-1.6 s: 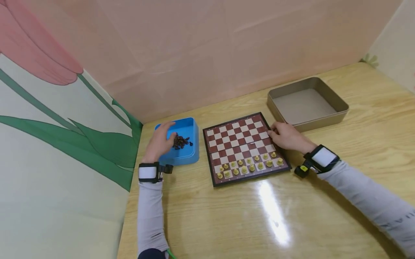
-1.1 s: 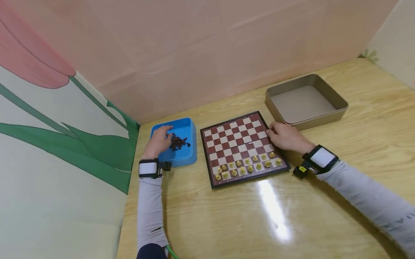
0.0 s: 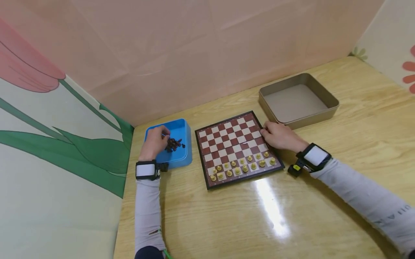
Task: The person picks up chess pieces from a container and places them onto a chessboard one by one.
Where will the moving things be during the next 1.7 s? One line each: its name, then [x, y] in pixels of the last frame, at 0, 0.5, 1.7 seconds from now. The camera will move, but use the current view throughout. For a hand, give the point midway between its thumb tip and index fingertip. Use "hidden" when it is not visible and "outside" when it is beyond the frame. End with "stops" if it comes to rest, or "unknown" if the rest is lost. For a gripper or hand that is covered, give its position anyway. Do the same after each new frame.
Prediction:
dark chess piece: [166, 137] [184, 130] [221, 121]
left hand: [180, 134] [193, 125] [234, 116]

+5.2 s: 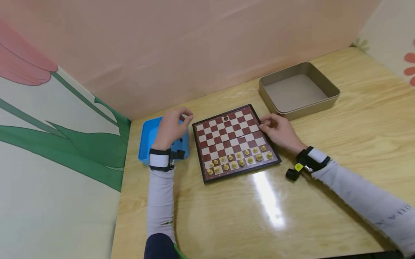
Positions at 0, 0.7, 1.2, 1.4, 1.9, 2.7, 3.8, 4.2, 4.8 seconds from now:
dark chess piece: hidden hidden hidden hidden [164, 137] [160, 133] [187, 120] [195, 118] [206, 119]
left hand: [203, 116] [180, 126] [174, 134] [175, 137] [175, 137] [172, 132] [196, 117] [204, 115] [215, 117]

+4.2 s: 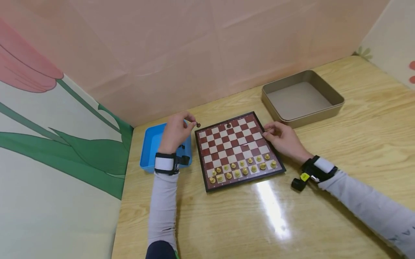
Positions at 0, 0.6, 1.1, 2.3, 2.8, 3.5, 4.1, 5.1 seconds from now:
dark chess piece: [198, 124] [208, 126] [212, 127] [214, 129] stops
left hand: [206, 122] [218, 123] [222, 124] [225, 126] [222, 125] [194, 124] [184, 137] [185, 141]

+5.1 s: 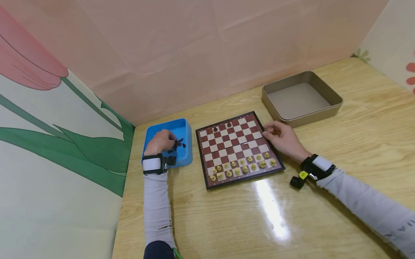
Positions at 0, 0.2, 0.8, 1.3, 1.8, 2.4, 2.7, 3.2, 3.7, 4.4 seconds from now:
dark chess piece: hidden hidden [173, 137] [174, 137] [178, 136] [184, 130] [191, 128] [200, 129] [203, 132] [203, 133]
left hand: [186, 140] [186, 140] [186, 139] [186, 136] [188, 134] [193, 128] [200, 126] [210, 128] [213, 130] [213, 130]

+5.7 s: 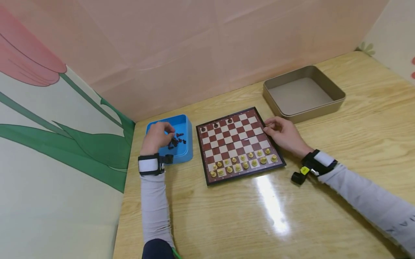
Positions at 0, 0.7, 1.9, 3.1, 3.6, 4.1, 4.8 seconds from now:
dark chess piece: hidden hidden hidden [176, 130] [189, 125] [199, 123] [207, 123]
left hand: [185, 133] [185, 139] [186, 139] [187, 128] [199, 122] [208, 120] [218, 120]

